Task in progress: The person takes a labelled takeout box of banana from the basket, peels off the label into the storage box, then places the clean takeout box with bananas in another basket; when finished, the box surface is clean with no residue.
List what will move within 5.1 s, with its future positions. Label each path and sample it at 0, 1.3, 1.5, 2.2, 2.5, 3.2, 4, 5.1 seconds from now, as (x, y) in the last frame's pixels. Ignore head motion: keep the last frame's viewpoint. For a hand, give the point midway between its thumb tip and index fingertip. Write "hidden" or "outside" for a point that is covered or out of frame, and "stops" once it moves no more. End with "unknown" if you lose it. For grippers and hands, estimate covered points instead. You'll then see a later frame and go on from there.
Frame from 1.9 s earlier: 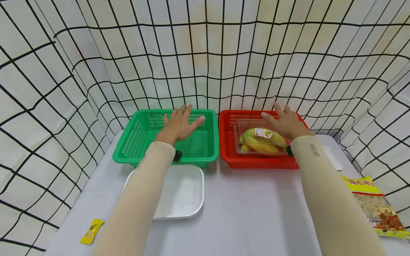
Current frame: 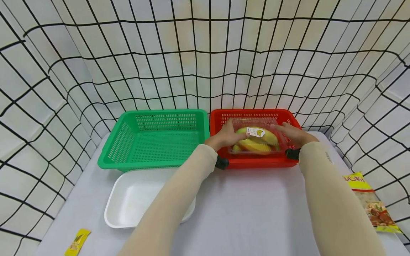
clear plastic takeout box of bananas: (255, 137) (255, 137) (255, 137) (255, 137) (256, 136) (257, 132) stops
white sticker label with banana picture: (256, 132) (255, 132) (255, 132) (256, 131) (256, 131) (258, 127) (259, 124) (261, 126)
right hand: (269, 124) (260, 137) (260, 138) (262, 139) (264, 137) (266, 134) (267, 132) (272, 135)

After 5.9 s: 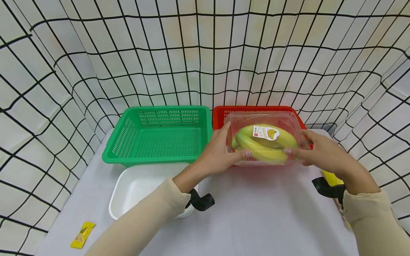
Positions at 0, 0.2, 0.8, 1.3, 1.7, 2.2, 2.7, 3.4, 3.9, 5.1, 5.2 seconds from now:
clear plastic takeout box of bananas: (265, 139) (266, 141) (267, 158) (268, 171) (267, 185) (260, 194) (256, 195) (253, 191) stops
white sticker label with banana picture: (266, 133) (266, 135) (269, 153) (269, 166) (269, 180) (261, 189) (257, 190) (254, 187) stops
left hand: (232, 135) (232, 138) (232, 155) (231, 169) (230, 183) (225, 192) (221, 194) (220, 192) (220, 192) (217, 192) (214, 190)
right hand: (280, 143) (282, 145) (290, 163) (292, 174) (294, 188) (282, 198) (276, 199) (272, 195) (271, 194) (274, 190) (275, 186)

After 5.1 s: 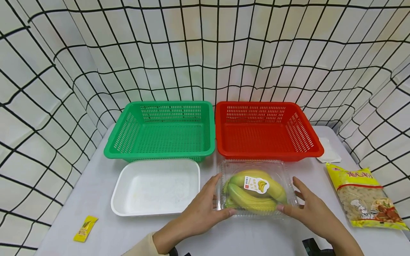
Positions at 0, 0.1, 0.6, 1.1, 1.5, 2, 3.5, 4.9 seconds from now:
left hand: (219, 189) (216, 188) (163, 169) (111, 169) (108, 175) (114, 180) stops
right hand: (276, 188) (277, 184) (264, 179) (256, 183) stops

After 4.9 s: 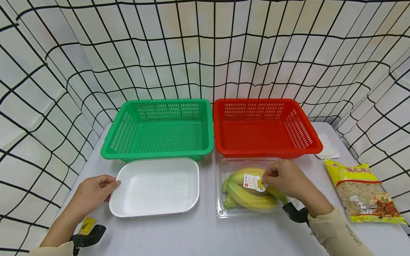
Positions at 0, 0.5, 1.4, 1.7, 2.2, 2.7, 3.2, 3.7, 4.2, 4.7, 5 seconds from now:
white sticker label with banana picture: (255, 183) (255, 183) (255, 183) (255, 182) (255, 182) (255, 182) (254, 182) (253, 183) (252, 182) (250, 182) (243, 183)
right hand: (254, 181) (254, 180) (253, 181) (253, 180) (253, 180) (253, 180) (251, 179) (249, 179) (246, 179) (243, 179) (241, 180)

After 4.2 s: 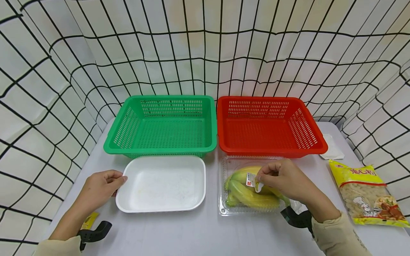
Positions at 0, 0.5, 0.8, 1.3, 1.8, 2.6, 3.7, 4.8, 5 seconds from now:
white sticker label with banana picture: (254, 181) (252, 182) (245, 181) (235, 181) (219, 178) (198, 178) (181, 188) (175, 194) (174, 195)
right hand: (248, 178) (246, 178) (244, 178) (236, 177) (221, 176) (200, 175) (183, 185) (179, 191) (178, 191)

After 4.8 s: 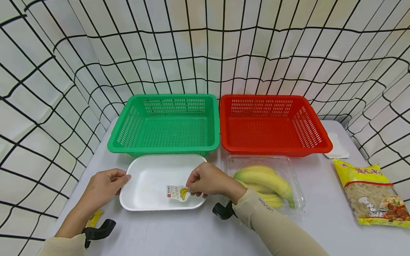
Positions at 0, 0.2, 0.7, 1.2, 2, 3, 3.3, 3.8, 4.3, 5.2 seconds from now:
white sticker label with banana picture: (178, 193) (177, 194) (177, 194) (180, 191) (191, 195) stops
left hand: (124, 176) (124, 176) (124, 176) (123, 176) (123, 176) (123, 177) (123, 170) (139, 158) (175, 164) (224, 182)
right hand: (182, 190) (181, 190) (182, 192) (181, 192) (181, 190) (183, 189) (183, 183) (200, 168) (231, 168) (278, 173)

